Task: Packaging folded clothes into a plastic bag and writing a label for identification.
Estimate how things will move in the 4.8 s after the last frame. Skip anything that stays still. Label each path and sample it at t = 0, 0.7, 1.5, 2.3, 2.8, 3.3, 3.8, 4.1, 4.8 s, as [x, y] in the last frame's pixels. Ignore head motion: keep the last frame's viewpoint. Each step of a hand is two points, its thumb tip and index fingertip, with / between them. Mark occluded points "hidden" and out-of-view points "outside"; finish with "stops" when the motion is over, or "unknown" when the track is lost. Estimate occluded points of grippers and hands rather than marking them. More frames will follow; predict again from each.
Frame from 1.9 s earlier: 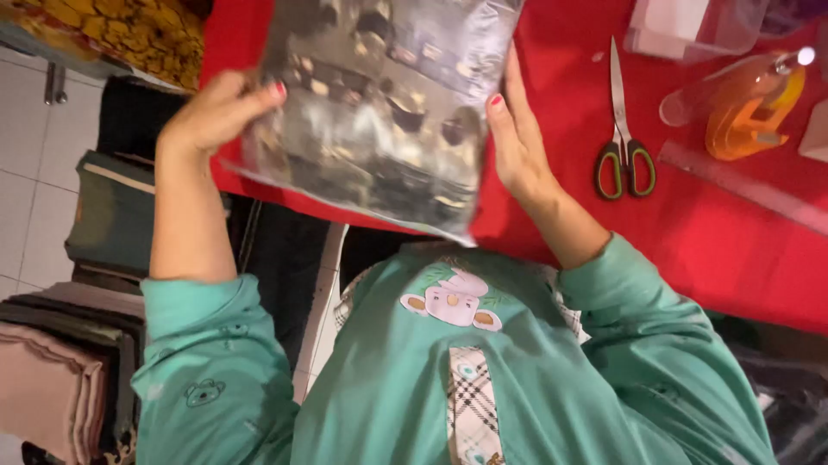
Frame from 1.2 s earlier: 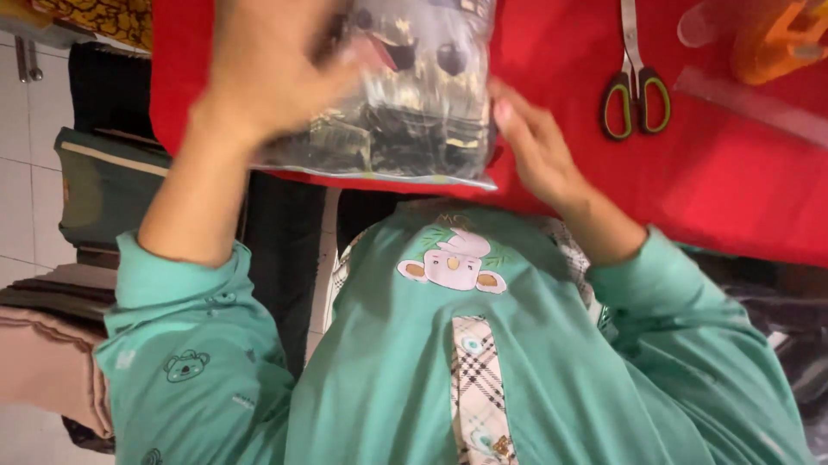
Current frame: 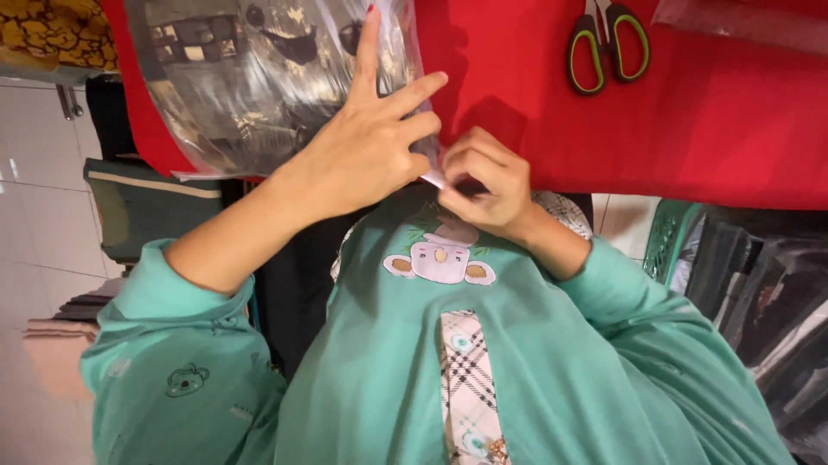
clear plastic bag of folded patterned clothes: [278, 65] [267, 72] [263, 75] [267, 69] [269, 67] [266, 70] stops
left hand: [416, 167]/[405, 171] [415, 174]/[399, 180] [413, 195]/[415, 190] [430, 170]/[441, 149] [429, 166]/[441, 147] [424, 173]/[444, 147] [417, 169]/[411, 165] [418, 176]/[412, 170] [407, 186]/[404, 180]
right hand: [441, 183]/[452, 174] [449, 171]/[455, 162] [432, 192]/[435, 182] [439, 171]/[448, 157] [434, 177]/[437, 155] [427, 178]/[430, 163] [429, 177]/[431, 168] [424, 181]/[435, 162] [421, 184]/[425, 173]

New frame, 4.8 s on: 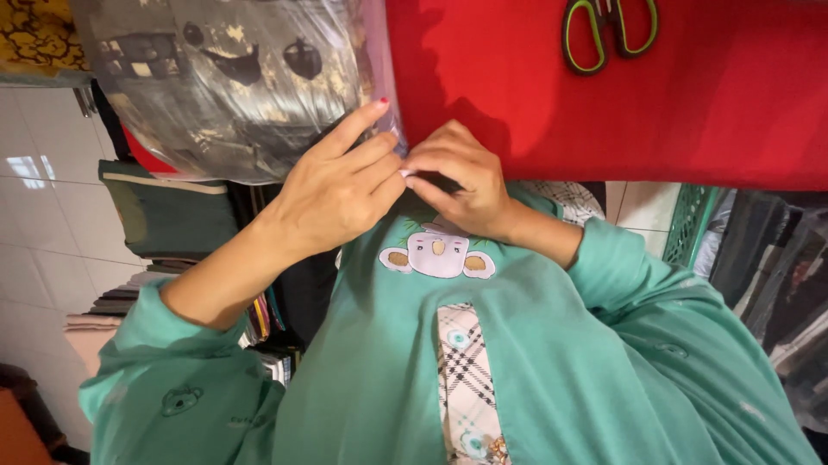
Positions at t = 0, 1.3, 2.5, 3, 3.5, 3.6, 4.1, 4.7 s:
clear plastic bag of folded patterned clothes: [230, 78] [238, 76] [190, 66] [189, 49] [190, 53] [191, 53] [189, 55] [190, 68]
left hand: [389, 182]/[385, 175] [382, 163]/[370, 173] [365, 153]/[349, 175] [369, 144]/[355, 165] [368, 148]/[355, 170] [368, 147]/[355, 169] [367, 148]/[355, 170] [370, 145]/[357, 163]
right hand: [408, 176]/[409, 165] [408, 165]/[412, 157] outside unknown

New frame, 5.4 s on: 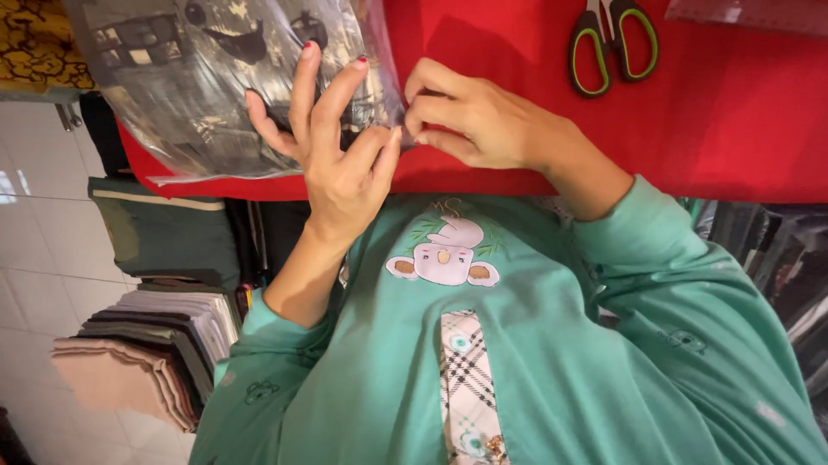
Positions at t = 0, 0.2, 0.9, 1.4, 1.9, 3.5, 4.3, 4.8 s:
clear plastic bag of folded patterned clothes: [233, 62] [232, 63] [239, 63] [240, 65] [237, 61] [211, 37] [238, 39] [307, 18]
left hand: [398, 128]/[383, 151] [397, 127]/[382, 150] [397, 124]/[386, 146] [396, 128]/[386, 149] [402, 131]/[389, 152] [288, 101]/[263, 104] [116, 30]/[142, 31] [314, 120]/[333, 113]
right hand: [424, 144]/[421, 134] [418, 139]/[418, 127] [423, 141]/[424, 127] [414, 141]/[416, 123] [421, 140]/[423, 114] [389, 103]/[374, 65] unknown

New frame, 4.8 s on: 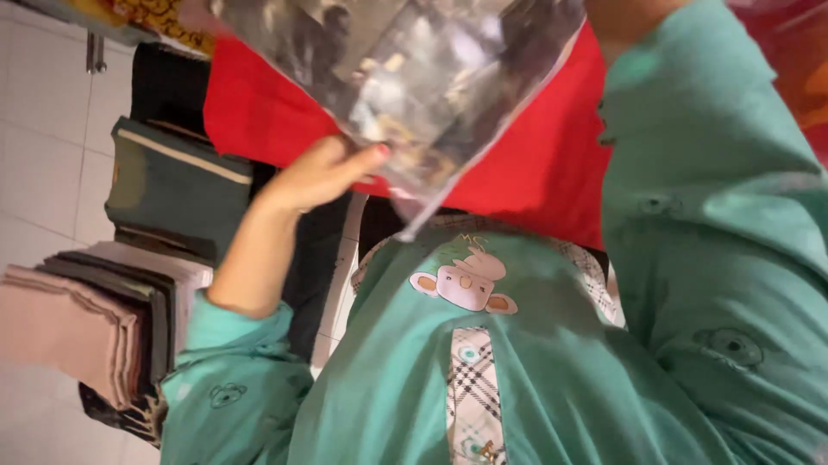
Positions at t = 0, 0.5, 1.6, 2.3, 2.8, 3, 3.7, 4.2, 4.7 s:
clear plastic bag of folded patterned clothes: [408, 65] [367, 48] outside outside outside outside outside outside outside
left hand: [380, 153]/[392, 147] [519, 144]/[531, 106] [554, 32]/[563, 29] [568, 32]/[582, 26] [573, 24]/[583, 24] [561, 28]/[583, 27] [557, 18]/[570, 2] [559, 12]/[573, 1] [544, 16]/[561, 8]

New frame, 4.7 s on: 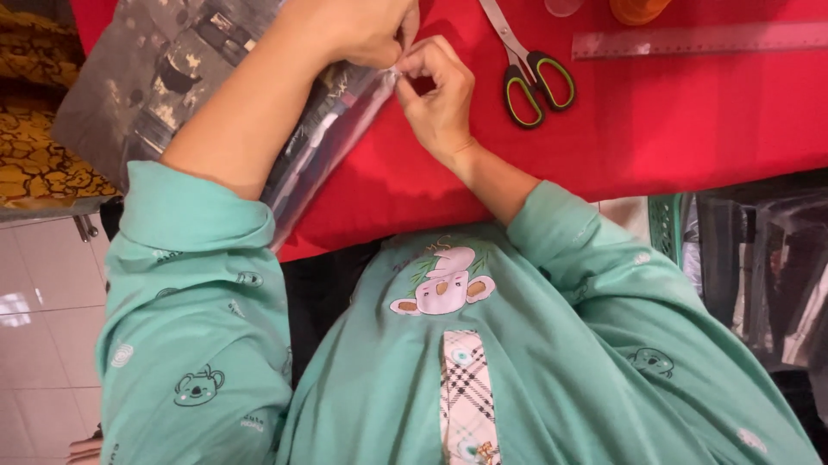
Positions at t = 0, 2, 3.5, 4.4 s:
left hand: [387, 57]/[400, 45] [358, 35]/[372, 36] [358, 22]/[371, 23] [374, 26]/[382, 27]

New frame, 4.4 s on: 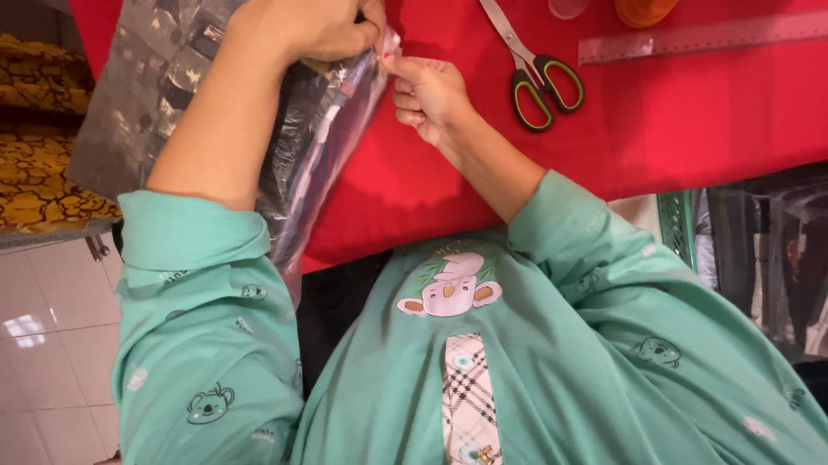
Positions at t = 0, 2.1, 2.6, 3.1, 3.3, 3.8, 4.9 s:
clear plastic bag of folded patterned clothes: [220, 97] [221, 80] [272, 136] [278, 161] [273, 164] [287, 158] [205, 174]
left hand: [372, 34]/[380, 35] outside/[332, 15] unknown
right hand: [387, 60]/[389, 70] [387, 152]/[353, 100] [351, 135]/[376, 71] [326, 97]/[315, 74] [357, 181]/[341, 121] [404, 183]/[406, 166] [383, 221]/[376, 202]

